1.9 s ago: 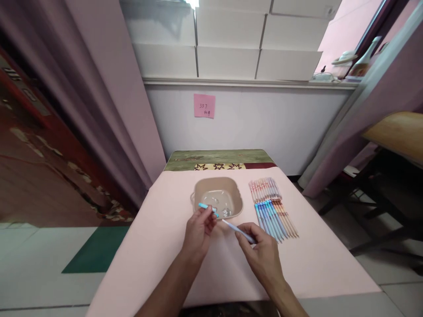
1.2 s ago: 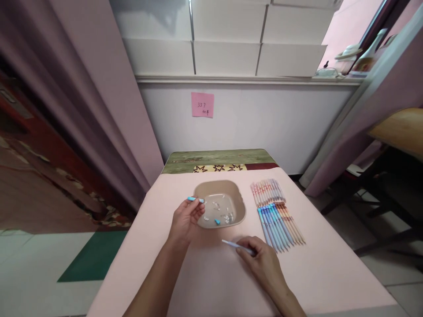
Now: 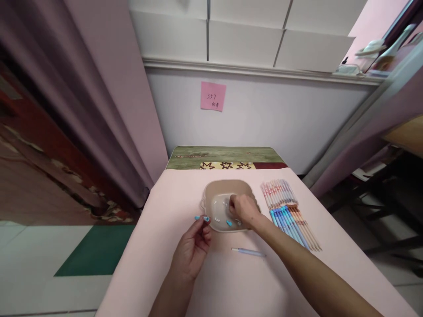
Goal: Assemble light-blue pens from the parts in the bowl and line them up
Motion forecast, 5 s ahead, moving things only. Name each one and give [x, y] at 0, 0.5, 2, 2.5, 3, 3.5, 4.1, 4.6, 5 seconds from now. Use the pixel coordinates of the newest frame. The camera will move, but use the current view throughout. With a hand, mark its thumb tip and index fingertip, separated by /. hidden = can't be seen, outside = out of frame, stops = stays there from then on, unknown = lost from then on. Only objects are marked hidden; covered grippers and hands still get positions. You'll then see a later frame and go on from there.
light-blue pen barrel: [250, 252] [250, 252] hidden [249, 253] [256, 245] [252, 248] [248, 240] [251, 242] [246, 239]
turquoise pen top section: [202, 218] [213, 226] [223, 237] [213, 232] [214, 232] [221, 234] [220, 226] [226, 228] [228, 228]
left hand: [204, 219]/[204, 218] [214, 227]/[214, 226] [225, 237]/[226, 237] [214, 233]/[212, 233] [216, 234]/[216, 234] [231, 236]/[228, 234] [233, 229]/[232, 227] [242, 234]/[239, 231] [242, 233]/[240, 230]
right hand: [235, 207]/[233, 207] [237, 231]/[233, 226] [236, 243]/[229, 237] [255, 254]/[253, 250] [265, 261]/[262, 253] [263, 260]/[256, 249] [260, 250]/[255, 245] [264, 254]/[258, 247] [263, 248]/[254, 248]

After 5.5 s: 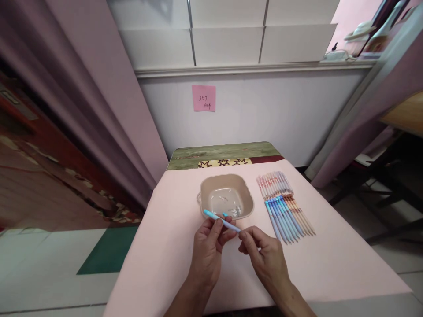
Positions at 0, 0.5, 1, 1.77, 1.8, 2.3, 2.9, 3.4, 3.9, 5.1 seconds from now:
light-blue pen barrel: [233, 228] [232, 231] [231, 231] [232, 233] [232, 234] [238, 240] [233, 233] [240, 233] [256, 230] [240, 232]
turquoise pen top section: [212, 216] [212, 217] [215, 217] [217, 216] [217, 217] [221, 218] [219, 215] [229, 209] [248, 204] [229, 215]
small turquoise end cap: [225, 215] [225, 215] [225, 215] [225, 215] [225, 215] [225, 215] [225, 215] hidden hidden [225, 206]
left hand: [223, 220]/[224, 217] [222, 221]/[225, 220] [224, 223]/[228, 223] [227, 223]/[230, 224] [227, 223]/[230, 224] [229, 225]/[234, 224] [227, 223]/[230, 223] [227, 215]/[228, 208] [224, 218]/[228, 219] [227, 203]/[225, 201]
right hand: [243, 234]/[240, 242] [239, 233]/[237, 245] [238, 233]/[236, 247] [235, 238]/[233, 244] [234, 240]/[233, 241] [241, 233]/[234, 248] [236, 233]/[231, 242] [243, 230]/[239, 236] [259, 226]/[255, 232] [246, 238]/[245, 246]

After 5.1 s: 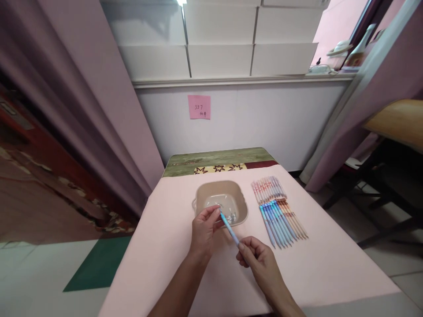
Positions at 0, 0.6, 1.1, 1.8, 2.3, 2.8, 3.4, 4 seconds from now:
light-blue pen barrel: [235, 239] [254, 241] [269, 234] stops
turquoise pen top section: [225, 221] [249, 221] [264, 217] [259, 214] stops
small turquoise end cap: [220, 212] [247, 215] [263, 210] [257, 208] stops
beige plastic bowl: [220, 203] [220, 203] [220, 203] [220, 203] [220, 203] [225, 199] [206, 194] [196, 199]
left hand: [221, 210]/[220, 208] [257, 221]/[251, 212] [276, 232]/[270, 234] [269, 218]/[266, 218] [240, 239]/[240, 227] [208, 214]/[204, 206] [193, 205]/[193, 204] [179, 210]/[177, 205]
right hand: [240, 244]/[239, 252] [261, 254]/[259, 257] [276, 243]/[273, 245] [310, 228]/[305, 231] [274, 227]/[272, 219] [245, 206]/[242, 214] [227, 195]/[227, 205] [215, 201]/[215, 201]

